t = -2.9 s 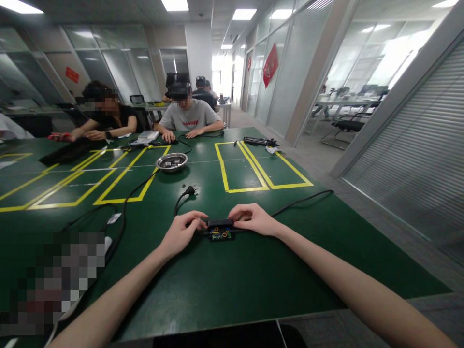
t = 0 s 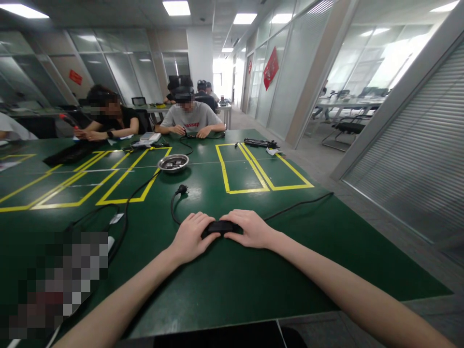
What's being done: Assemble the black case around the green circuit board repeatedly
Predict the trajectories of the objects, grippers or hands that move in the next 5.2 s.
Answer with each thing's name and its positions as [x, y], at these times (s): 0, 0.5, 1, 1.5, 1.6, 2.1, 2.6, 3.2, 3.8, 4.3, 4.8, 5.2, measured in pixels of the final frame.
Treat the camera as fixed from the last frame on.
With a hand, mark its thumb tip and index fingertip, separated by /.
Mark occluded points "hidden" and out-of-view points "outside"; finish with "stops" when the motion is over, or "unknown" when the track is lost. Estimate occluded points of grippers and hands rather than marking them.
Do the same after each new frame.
green circuit board with power cords: hidden hidden hidden hidden hidden [288, 185] [294, 181] [266, 191] [227, 220] [221, 227] [219, 224] [218, 222]
black case top half: [221, 226] [220, 227] [291, 171] [287, 181] [286, 182] [292, 180] [292, 179] [263, 188] [218, 220] [218, 214] [218, 212] [214, 210]
black case bottom half: [221, 231] [220, 234] [289, 174] [286, 185] [285, 185] [286, 189] [289, 185] [260, 195] [222, 241] stops
left hand: [218, 232]/[216, 227] [219, 232]/[221, 225] [213, 235]/[221, 228] [214, 234]/[220, 228] [214, 235]/[220, 229] [214, 236]/[220, 231] [214, 236]/[220, 233] [214, 236]/[221, 230] [213, 240]/[222, 220] [213, 240]/[220, 216] [213, 229]/[218, 216] [205, 222]/[209, 220]
right hand: [223, 236]/[220, 225] [225, 240]/[210, 228] [288, 173]/[291, 164] [283, 184]/[288, 177] [283, 185]/[287, 178] [293, 179]/[300, 174] [283, 181]/[291, 179] [262, 196]/[262, 190] [232, 222]/[235, 215] [231, 223]/[235, 225] [229, 220]/[232, 223] [226, 234]/[219, 216]

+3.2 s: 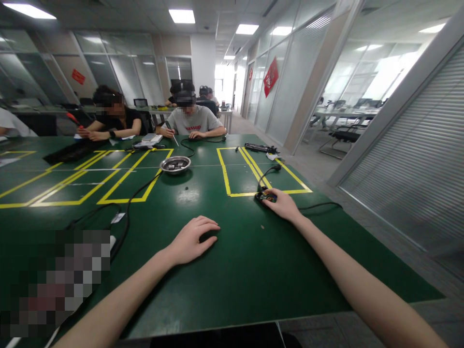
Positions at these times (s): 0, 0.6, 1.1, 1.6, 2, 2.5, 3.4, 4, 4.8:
green circuit board with power cords: [267, 195] [228, 223] [222, 229] [220, 226] [219, 225] [219, 223] [222, 232] stops
black case top half: [264, 192] [220, 222] [220, 216] [220, 214] [216, 212] [218, 211] [218, 211] [218, 211] [220, 215]
black case bottom half: [261, 199] [225, 242] [225, 242] [225, 242] [225, 242] [223, 235] stops
left hand: [215, 238]/[222, 233] [214, 242]/[223, 223] [214, 242]/[221, 219] [214, 231]/[219, 219] [206, 223]/[210, 223] [206, 222]/[209, 222] [210, 234]/[210, 237] [208, 230]/[213, 231] [209, 219]/[208, 222]
right hand: [262, 200]/[262, 194] [233, 225]/[236, 218] [232, 226]/[235, 228] [229, 223]/[232, 226] [227, 237]/[220, 219] [226, 226]/[223, 215] [235, 230]/[238, 234] [235, 227]/[233, 230] [228, 218]/[230, 214]

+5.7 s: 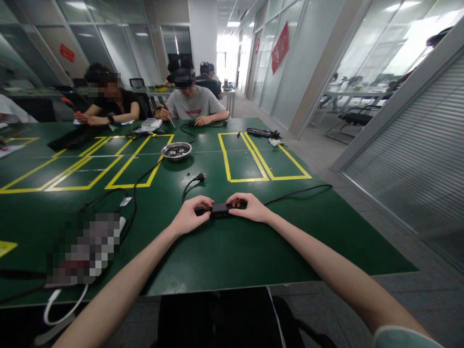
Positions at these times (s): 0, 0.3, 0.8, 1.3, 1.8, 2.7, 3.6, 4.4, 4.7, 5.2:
left hand: [210, 213]/[212, 209] [213, 219]/[214, 208] [212, 218]/[215, 210] [213, 219]/[215, 208] [216, 215]/[219, 203] [220, 213]/[219, 206] [221, 212]/[218, 207] [222, 214]/[225, 200] [221, 214]/[223, 198] [221, 212]/[223, 202]

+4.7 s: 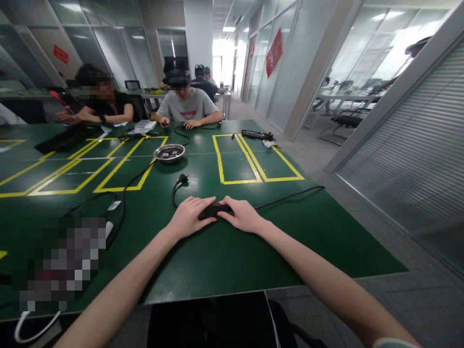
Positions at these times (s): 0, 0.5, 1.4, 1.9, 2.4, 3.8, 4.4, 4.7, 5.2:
green circuit board with power cords: hidden hidden hidden hidden hidden [282, 173] [286, 170] [288, 171] [225, 208]
black case top half: [216, 209] [217, 209] [284, 156] [282, 171] [284, 170] [289, 168] [287, 169] [287, 170] [217, 203]
black case bottom half: [216, 215] [217, 214] [283, 160] [281, 174] [283, 173] [281, 177] [280, 175] [280, 175] [226, 220]
left hand: [214, 217]/[216, 201] [214, 215]/[216, 205] [211, 217]/[218, 207] [212, 217]/[217, 210] [212, 218]/[217, 211] [213, 218]/[217, 214] [213, 219]/[217, 215] [213, 218]/[217, 215] [216, 220]/[218, 207]
right hand: [217, 214]/[218, 209] [220, 217]/[216, 209] [284, 162]/[288, 161] [277, 175]/[279, 171] [278, 174]/[280, 170] [289, 169]/[291, 167] [281, 170]/[286, 169] [283, 172]/[287, 169] [229, 213]/[222, 204]

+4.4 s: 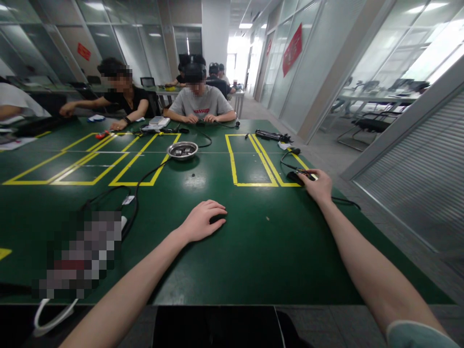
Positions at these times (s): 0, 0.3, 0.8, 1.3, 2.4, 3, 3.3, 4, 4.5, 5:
green circuit board with power cords: [303, 175] [304, 176] [236, 211] [231, 221] [228, 214] [229, 209] [231, 216] [230, 218] [230, 217] [228, 212]
black case top half: [304, 174] [303, 174] [230, 205] [228, 208] [228, 200] stops
black case bottom half: [295, 179] [295, 179] [237, 223] [236, 243] [228, 227] [231, 223] [231, 223] [231, 223] [231, 222] [229, 217]
left hand: [224, 221]/[228, 217] [224, 220]/[228, 217] [227, 222]/[230, 209] [231, 241]/[231, 213] [219, 211]/[220, 213] [216, 208]/[218, 209] [218, 215]/[217, 217] [217, 218]/[219, 220] [217, 216]/[217, 222] [216, 209]/[220, 208]
right hand: [297, 174]/[303, 174] [299, 176]/[303, 173] [240, 216]/[233, 206] [236, 225]/[231, 217] [235, 220]/[227, 208] [244, 207]/[246, 211] [248, 212]/[247, 215] [245, 218]/[244, 220] [245, 220]/[242, 221] [241, 210]/[240, 213]

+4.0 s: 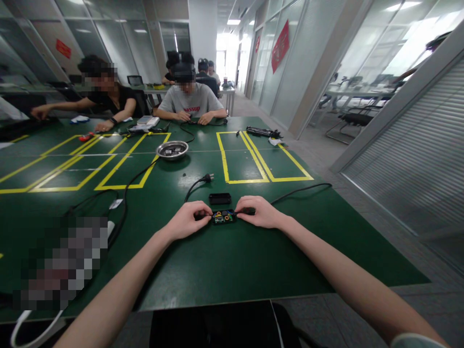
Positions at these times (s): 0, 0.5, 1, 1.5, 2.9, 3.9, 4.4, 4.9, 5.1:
black case top half: [220, 198] [220, 198] [220, 198] [220, 201] [222, 209] [223, 207] [226, 206] stops
black case bottom half: [224, 221] [224, 220] [222, 216] [223, 216] [222, 216] [223, 211] [226, 212] stops
left hand: [210, 217]/[211, 219] [209, 215]/[210, 221] [209, 209]/[212, 207] [210, 202]/[211, 196] [217, 213]/[216, 206] [221, 212]/[220, 209] [217, 215]/[225, 199] [222, 216]/[223, 204] [221, 215]/[223, 206]
right hand: [238, 216]/[236, 218] [238, 217]/[235, 218] [234, 208]/[233, 210] [230, 202]/[228, 196] [228, 218]/[222, 207] [224, 213]/[222, 207] [228, 203]/[226, 202] [227, 215]/[223, 208] [226, 215]/[222, 207]

